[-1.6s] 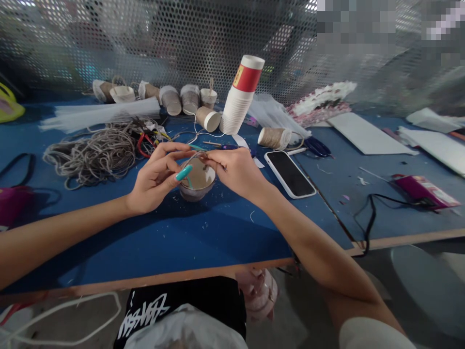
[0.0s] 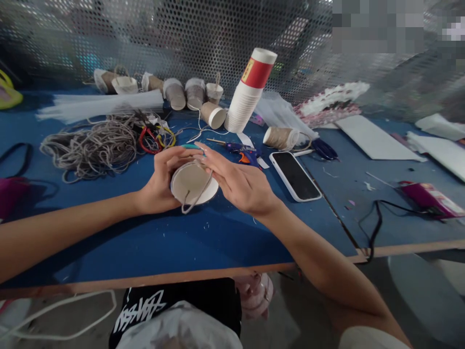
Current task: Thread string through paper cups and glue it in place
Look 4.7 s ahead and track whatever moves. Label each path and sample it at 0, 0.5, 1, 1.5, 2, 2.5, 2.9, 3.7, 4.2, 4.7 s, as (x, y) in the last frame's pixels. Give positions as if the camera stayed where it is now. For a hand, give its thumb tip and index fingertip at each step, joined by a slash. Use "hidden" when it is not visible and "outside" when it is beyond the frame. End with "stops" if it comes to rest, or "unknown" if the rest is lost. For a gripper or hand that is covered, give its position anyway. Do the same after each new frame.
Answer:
gray twine-wrapped paper cup with string handle: (194, 184) (197, 182) (199, 180) (200, 177) (202, 173) (208, 173) (206, 176) (207, 177) (204, 157) (205, 157)
left hand: (202, 206)/(186, 152) (198, 194)/(197, 183) (195, 193)/(195, 192) (198, 196)/(190, 190) (193, 185)/(191, 181) (200, 184)/(205, 173) (199, 187)/(207, 184) (198, 188)/(213, 177) (197, 167)/(190, 170) (199, 173)/(193, 173)
right hand: (209, 170)/(189, 147) (213, 166)/(193, 144) (214, 164)/(198, 146) (216, 160)/(204, 140) (216, 155)/(207, 140) (215, 152)/(219, 153) (213, 157)/(218, 162) (216, 157)/(219, 163) (225, 156)/(225, 134) (199, 180)/(207, 145)

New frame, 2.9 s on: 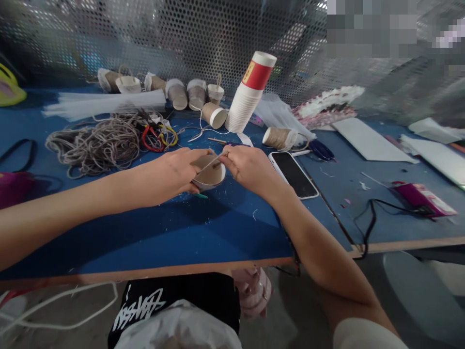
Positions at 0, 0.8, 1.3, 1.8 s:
gray twine-wrapped paper cup with string handle: (209, 174) (209, 174) (206, 155) (208, 155)
left hand: (201, 184)/(209, 181) (200, 184)/(215, 174) (199, 164)/(192, 167) (202, 170)/(195, 170)
right hand: (215, 155)/(219, 160) (218, 155)/(220, 161) (228, 153)/(227, 133) (201, 177)/(209, 143)

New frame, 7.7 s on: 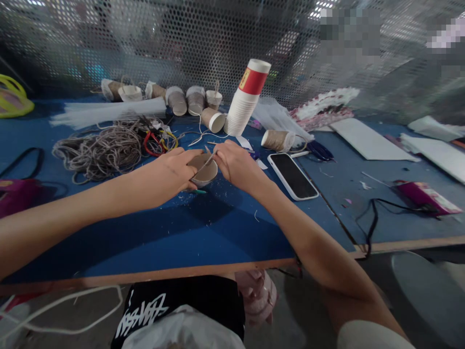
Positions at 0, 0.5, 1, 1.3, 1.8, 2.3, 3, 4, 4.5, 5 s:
gray twine-wrapped paper cup with string handle: (203, 172) (204, 171) (203, 168) (205, 153) (205, 165) (211, 165) (213, 162) (200, 162) (200, 164) (209, 165)
right hand: (210, 153)/(211, 163) (211, 153)/(209, 159) (222, 152)/(215, 154) (205, 182)/(209, 143) (203, 182)/(208, 148) (212, 170)/(213, 146) (215, 169)/(220, 142) (205, 181)/(201, 150) (198, 184)/(195, 158) (215, 172)/(204, 151)

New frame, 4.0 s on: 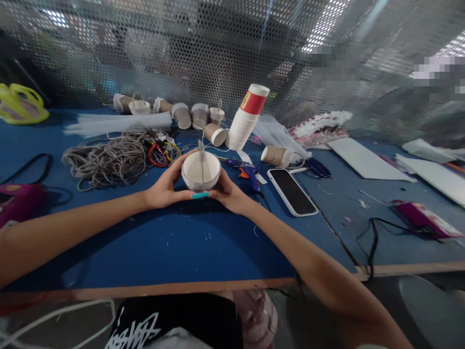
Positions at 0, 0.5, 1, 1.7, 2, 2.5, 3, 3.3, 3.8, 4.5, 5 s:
gray twine-wrapped paper cup with string handle: (201, 174) (201, 176) (209, 178) (205, 180) (205, 180) (206, 180) (205, 182) (206, 183) (205, 183) (206, 182) (209, 178)
left hand: (196, 196)/(198, 150) (204, 202)/(196, 147) (201, 194)/(204, 156) (186, 176)/(186, 145) (189, 169)/(196, 167) (197, 194)/(196, 158) (197, 187)/(199, 168) (198, 181)/(202, 175) (198, 178)/(200, 172) (200, 181)/(201, 177) (198, 193)/(201, 171)
right hand: (205, 194)/(203, 162) (199, 196)/(197, 170) (216, 185)/(205, 164) (217, 190)/(214, 154) (242, 164)/(234, 144) (203, 140)/(208, 132) (191, 163)/(206, 162) (195, 159)/(211, 171) (191, 158)/(204, 172) (189, 161)/(202, 174) (206, 129)/(212, 122)

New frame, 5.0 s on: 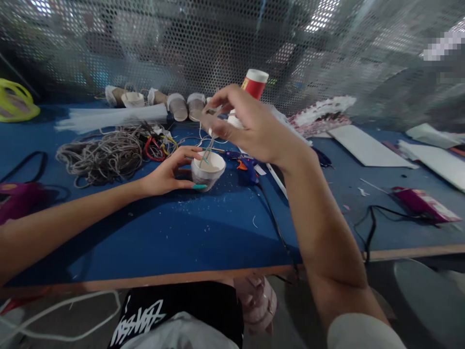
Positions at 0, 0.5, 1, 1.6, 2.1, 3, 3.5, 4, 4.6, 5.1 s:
gray twine-wrapped paper cup with string handle: (208, 171) (206, 172) (208, 175) (204, 178) (202, 177) (205, 175) (205, 175) (205, 174) (196, 169) (197, 176)
left hand: (197, 187)/(199, 164) (207, 192)/(193, 155) (189, 170)/(188, 157) (190, 168)/(186, 175) (204, 204)/(191, 154) (201, 192)/(203, 160) (201, 191)/(204, 159) (202, 192)/(205, 159) (200, 185)/(184, 152) (204, 186)/(187, 160)
right hand: (201, 119)/(208, 112) (202, 191)/(203, 158) (207, 194)/(211, 157) (198, 198)/(197, 163) (219, 184)/(207, 156) (218, 165)/(221, 171) (220, 167)/(221, 169) (219, 167)/(220, 170) (206, 174)/(205, 162) (202, 177)/(206, 161)

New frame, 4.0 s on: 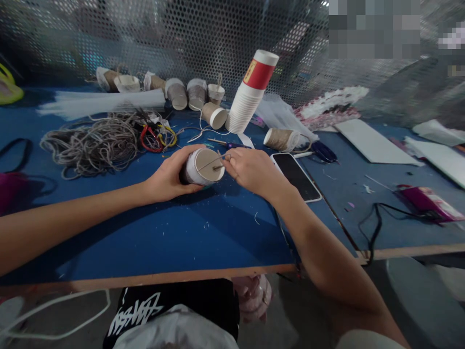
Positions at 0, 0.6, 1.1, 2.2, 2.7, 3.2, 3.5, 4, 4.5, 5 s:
gray twine-wrapped paper cup with string handle: (205, 167) (194, 161) (196, 168) (200, 177) stops
left hand: (201, 186)/(205, 150) (199, 178)/(182, 141) (203, 179)/(185, 149) (206, 184)/(194, 154) (206, 184)/(196, 156) (208, 187)/(196, 160) (209, 189)/(197, 159) stops
right hand: (221, 159)/(221, 162) (206, 166)/(205, 153) (201, 170)/(206, 151) (208, 177)/(206, 157) (209, 175)/(207, 157) (210, 175)/(207, 160) (209, 176)/(208, 160) (205, 174)/(209, 161) stops

